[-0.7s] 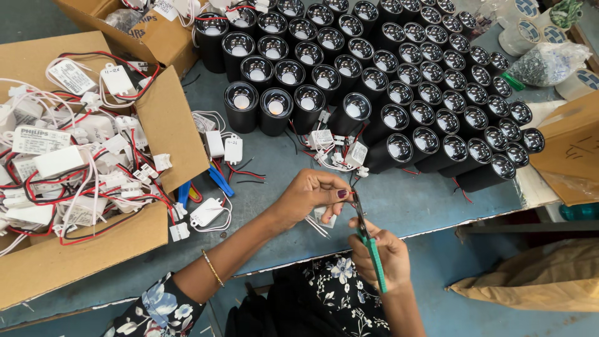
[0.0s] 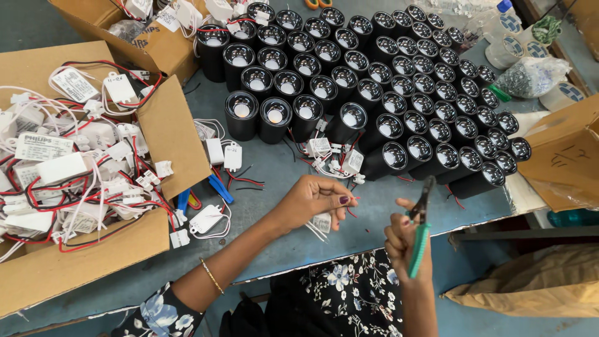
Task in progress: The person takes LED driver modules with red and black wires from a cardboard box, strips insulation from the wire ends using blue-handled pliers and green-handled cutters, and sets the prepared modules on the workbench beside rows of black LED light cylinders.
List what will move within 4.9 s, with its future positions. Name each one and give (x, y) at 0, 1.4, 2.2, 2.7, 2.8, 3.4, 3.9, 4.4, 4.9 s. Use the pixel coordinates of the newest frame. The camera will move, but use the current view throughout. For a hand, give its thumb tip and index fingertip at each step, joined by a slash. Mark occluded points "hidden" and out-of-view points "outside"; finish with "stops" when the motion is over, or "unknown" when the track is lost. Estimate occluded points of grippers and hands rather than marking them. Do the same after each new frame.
green-handled cutters: (421, 229) (413, 205) (416, 215) (438, 217) (437, 216) (439, 217) (440, 217) (437, 217) (427, 237)
white LED driver module with wires: (321, 222) (312, 198) (330, 167) stops
white LED driver module with wires: (206, 218) (206, 218) (206, 218) (206, 218) (206, 218) (206, 218) (233, 220) (258, 222) (283, 224)
left hand: (345, 199)/(353, 204) (348, 184)/(355, 180) outside outside outside (267, 265)/(256, 248) (268, 231)/(261, 226) (284, 241)/(283, 237) (330, 225)/(326, 217)
right hand: (406, 219)/(400, 203) (417, 193)/(411, 187) (423, 203)/(419, 199) (439, 204)/(429, 207) (440, 203)/(430, 207) (444, 202)/(433, 207) (443, 205)/(432, 208) (439, 207)/(429, 209) (411, 240)/(406, 216)

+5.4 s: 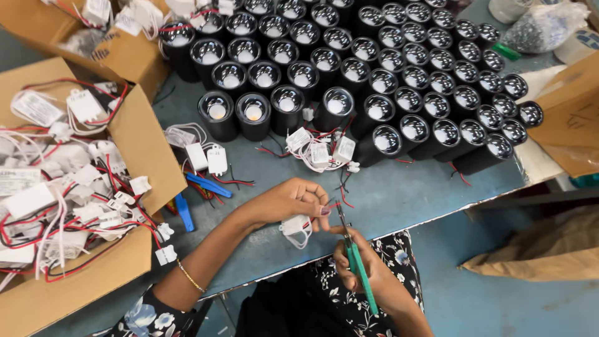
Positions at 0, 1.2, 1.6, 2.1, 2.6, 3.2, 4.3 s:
green-handled cutters: (354, 253) (352, 251) (352, 250) (351, 248) (353, 248) (357, 249) (371, 249)
left hand: (323, 213)/(325, 212) (326, 205)/(329, 206) (328, 203)/(332, 203) (329, 202)/(331, 205) (329, 202)/(332, 203) (327, 203)/(336, 204) (332, 203)/(335, 198)
right hand: (342, 285)/(331, 230) (343, 273)/(328, 228) (346, 254)/(328, 228) (365, 248)/(329, 227) (340, 259)/(335, 227) (365, 259)/(338, 229) (348, 259)/(346, 219)

